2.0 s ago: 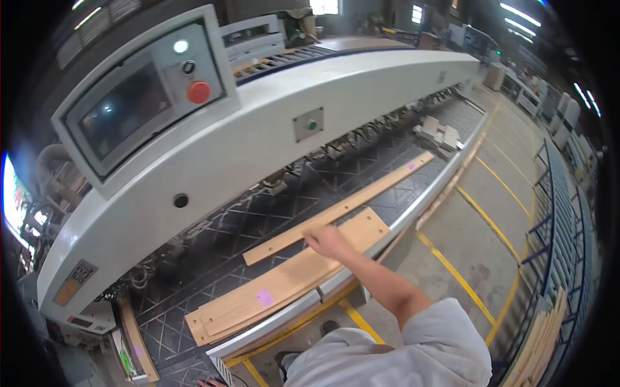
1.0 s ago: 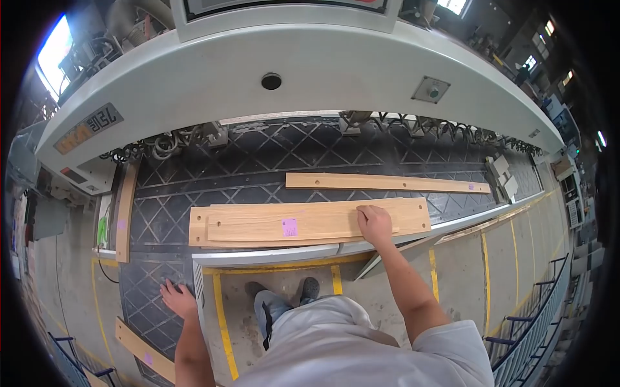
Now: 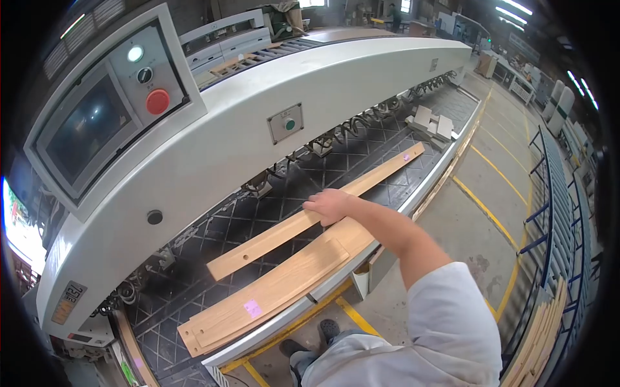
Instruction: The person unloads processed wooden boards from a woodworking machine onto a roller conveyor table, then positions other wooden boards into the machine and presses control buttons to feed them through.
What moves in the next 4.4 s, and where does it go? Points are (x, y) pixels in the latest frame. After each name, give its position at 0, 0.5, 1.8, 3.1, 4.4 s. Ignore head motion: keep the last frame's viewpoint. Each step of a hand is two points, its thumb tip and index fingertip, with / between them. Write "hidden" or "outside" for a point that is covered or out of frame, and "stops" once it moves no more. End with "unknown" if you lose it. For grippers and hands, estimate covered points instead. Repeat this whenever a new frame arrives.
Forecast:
long narrow wooden strip: (331, 203) hidden (487, 378) (520, 383) (547, 333)

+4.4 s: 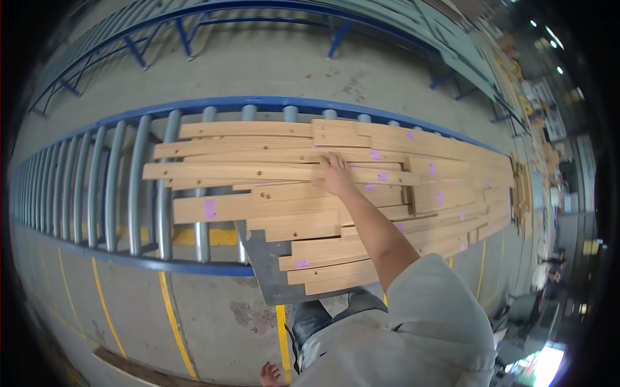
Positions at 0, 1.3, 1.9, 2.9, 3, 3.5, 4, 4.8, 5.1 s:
short wooden board with pink label near one end: hidden (482, 374) (482, 374) (482, 374) (482, 374) (480, 377) (483, 371) (495, 331) (496, 340)
left hand: (269, 367)/(268, 360) (377, 314)/(373, 310) (439, 307)/(434, 306) (486, 368)/(487, 366) (487, 367)/(489, 364) (484, 369)/(491, 366) (486, 366)/(490, 361) (486, 342)/(493, 336) (490, 354)/(495, 350)
right hand: (314, 179)/(317, 157) (416, 353)/(413, 351) (430, 364)/(425, 364) outside outside outside outside outside outside

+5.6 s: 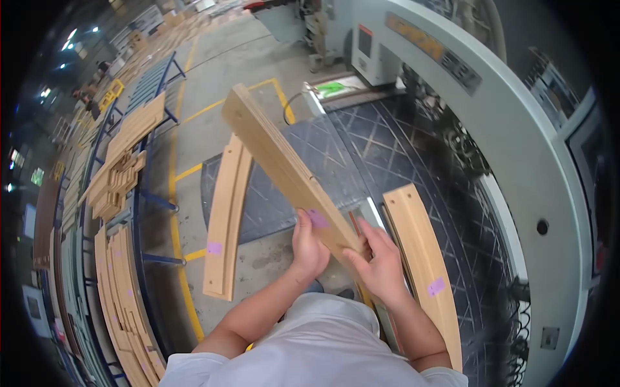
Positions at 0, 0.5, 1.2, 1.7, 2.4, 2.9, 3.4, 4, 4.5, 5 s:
short wooden board with pink label in the middle: (308, 205) (253, 152) (243, 142) (251, 141) (261, 143) (264, 139) (267, 144) (276, 145) (283, 149) (291, 155)
left hand: (301, 212)/(320, 202) (228, 154)/(249, 150) (214, 122)/(242, 132) (221, 122)/(245, 131) (232, 125)/(247, 141) (236, 122)/(245, 142) (240, 127)/(242, 148) (247, 131)/(255, 144) (258, 137)/(266, 151) (268, 136)/(268, 150)
right hand: (345, 257)/(362, 220) (231, 148)/(243, 122) (238, 127)/(246, 100) (257, 119)/(256, 118) (270, 121)/(269, 122) (273, 123)/(272, 122) (279, 137)/(278, 136) (286, 137)/(288, 139) (298, 136)/(299, 130) (305, 152)/(305, 141)

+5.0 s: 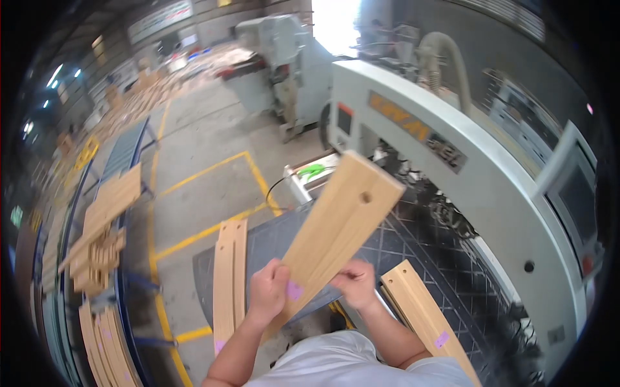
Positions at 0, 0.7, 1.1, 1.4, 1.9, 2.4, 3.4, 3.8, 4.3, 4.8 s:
short wooden board with pink label in the middle: (305, 273) (257, 300) (258, 281) (253, 274) (253, 274) (253, 274) (254, 273) (255, 273) (255, 272) (272, 253)
left hand: (288, 266)/(285, 274) (268, 361)/(238, 343) (272, 342)/(249, 326) (267, 330)/(253, 320) (267, 330)/(253, 321) (267, 331)/(253, 321) (268, 331)/(254, 321) (269, 335)/(254, 320) (267, 336)/(253, 322) (249, 331)/(220, 308)
right hand: (328, 281)/(326, 270) (264, 285)/(264, 284) (261, 268)/(268, 264) (258, 269)/(268, 253) (260, 270)/(269, 253) (259, 269)/(269, 253) (260, 269)/(269, 252) (259, 269)/(269, 252) (258, 273)/(259, 268) (280, 258)/(277, 251)

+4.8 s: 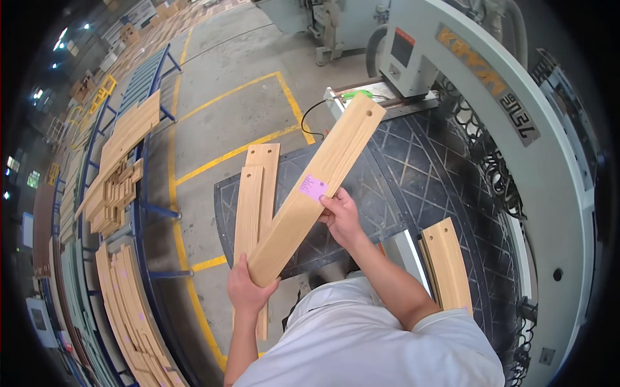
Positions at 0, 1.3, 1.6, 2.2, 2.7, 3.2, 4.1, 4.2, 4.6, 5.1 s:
short wooden board with pink label in the middle: (314, 190) (296, 198) (294, 183) (269, 243) (260, 270) (233, 273) (200, 261) (204, 267) (227, 284) (224, 287)
left hand: (276, 280)/(244, 254) (234, 292)/(295, 282) (318, 278)/(327, 235) (258, 274)/(266, 261) (152, 273)/(132, 258) (144, 302)/(127, 294) (107, 308)/(90, 299) (111, 309)/(94, 300) (136, 324)/(108, 303) (137, 327)/(110, 307)
right hand: (324, 197)/(320, 187) (324, 143)/(302, 143) (280, 129)/(256, 150) (293, 238)/(250, 248) (319, 231)/(254, 269) (452, 193)/(423, 174) (515, 146)/(501, 120) (516, 149)/(502, 123) (512, 151)/(500, 129) (508, 149)/(496, 127)

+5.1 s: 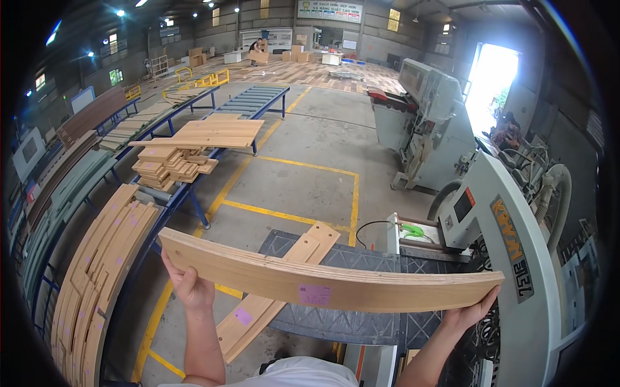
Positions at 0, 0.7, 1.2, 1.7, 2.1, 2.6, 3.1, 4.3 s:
short wooden board with pink label in the middle: (315, 287) (317, 284) (331, 275) (332, 282) (326, 283) (321, 287) (316, 285) (375, 246)
left hand: (188, 271)/(168, 238) (191, 266)/(171, 235) (207, 258)/(185, 228) (222, 262)/(205, 239) (222, 264)/(206, 244) (225, 271)/(211, 254) (221, 270)/(209, 253) (352, 257)/(352, 236)
right hand: (497, 289)/(494, 274) (495, 292)/(493, 274) (486, 276)/(480, 264) (462, 286)/(455, 278) (459, 292)/(453, 284) (462, 292)/(456, 283) (460, 291)/(454, 281) (352, 292)/(353, 293)

